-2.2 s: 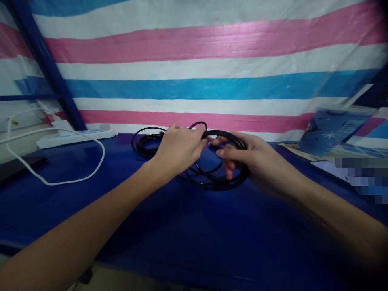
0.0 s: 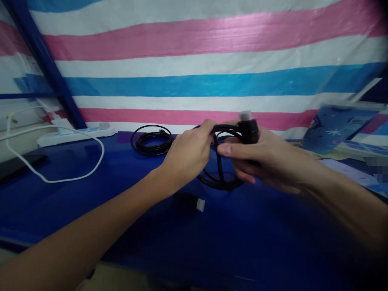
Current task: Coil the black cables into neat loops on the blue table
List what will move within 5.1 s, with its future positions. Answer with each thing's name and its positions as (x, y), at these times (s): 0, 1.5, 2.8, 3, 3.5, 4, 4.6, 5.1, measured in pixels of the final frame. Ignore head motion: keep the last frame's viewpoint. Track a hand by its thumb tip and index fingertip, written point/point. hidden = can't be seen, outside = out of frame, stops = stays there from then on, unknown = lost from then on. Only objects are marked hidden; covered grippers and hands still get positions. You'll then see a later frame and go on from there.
black HDMI cable: (222, 155) (223, 138) (223, 168) (215, 158) (218, 164) (220, 153) (207, 122) (212, 142)
left hand: (215, 136)/(221, 131) (195, 95)/(211, 127) (243, 149)/(245, 148) (219, 129)/(217, 136) (216, 155)/(223, 135) (223, 141)/(221, 134) (191, 118)/(187, 126) (199, 122)/(199, 118)
right hand: (217, 148)/(221, 136) (234, 116)/(228, 136) (218, 158)/(213, 143) (215, 149)/(215, 148) (224, 147)/(213, 137) (217, 139)/(224, 149) (190, 176)/(183, 146) (210, 135)/(222, 158)

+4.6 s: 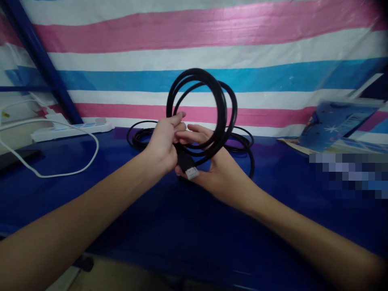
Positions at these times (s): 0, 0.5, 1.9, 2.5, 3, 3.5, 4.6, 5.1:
black HDMI cable: (200, 117) (204, 137) (211, 142) (214, 127) (192, 134) (215, 130) (212, 168) (215, 153)
left hand: (185, 113)/(180, 121) (193, 117)/(192, 113) (200, 122)/(200, 124) (192, 112)/(196, 111) (204, 135)/(195, 141) (198, 119)/(193, 114) (223, 163)/(236, 129) (214, 141)/(228, 113)
right hand: (182, 171)/(174, 141) (201, 130)/(213, 153) (210, 135)/(210, 130) (205, 136)/(213, 139) (196, 168)/(179, 164) (215, 130)/(216, 121) (217, 157)/(222, 151) (217, 146)/(214, 147)

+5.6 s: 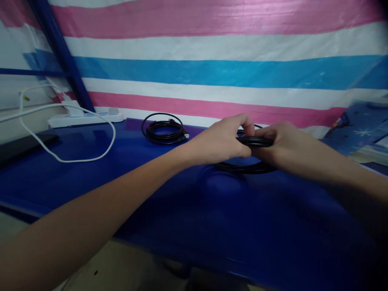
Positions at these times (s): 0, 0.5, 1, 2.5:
black HDMI cable: (246, 154) (238, 151) (243, 147) (236, 148)
left hand: (242, 152)/(249, 139) (228, 150)/(234, 146) (226, 152)/(233, 156) (227, 137)/(225, 138)
right hand: (245, 150)/(251, 156) (235, 145)/(239, 148) (238, 142)/(246, 154) (234, 139)/(237, 145)

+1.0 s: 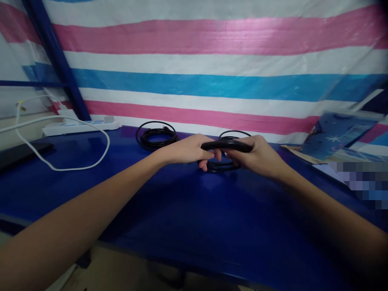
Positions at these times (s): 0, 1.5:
left hand: (212, 159)/(218, 162) (213, 145)/(212, 147)
right hand: (221, 150)/(229, 161) (219, 147)/(222, 152)

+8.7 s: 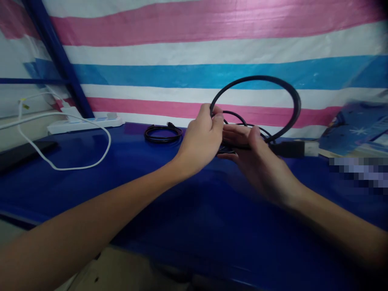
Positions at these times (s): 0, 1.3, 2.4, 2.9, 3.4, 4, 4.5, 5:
black HDMI cable: (255, 117) (233, 148) (239, 156) (267, 156) (284, 150) (263, 183) (264, 155) (266, 128)
left hand: (221, 113)/(220, 116) (241, 144)/(238, 149) (281, 156)/(256, 152) (262, 119)/(255, 148) (245, 108)/(245, 127) (314, 290)/(270, 276) unknown

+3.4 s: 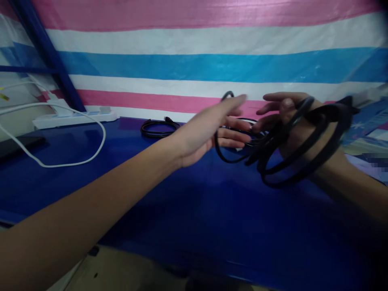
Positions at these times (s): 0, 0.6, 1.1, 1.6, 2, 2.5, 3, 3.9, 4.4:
black HDMI cable: (294, 141) (275, 177) (277, 147) (280, 116) (278, 176) (264, 147) (251, 155) (246, 152) (256, 153)
left hand: (254, 96)/(252, 118) outside/(287, 278) unknown
right hand: (276, 99)/(261, 97) (236, 146)/(227, 110) unknown

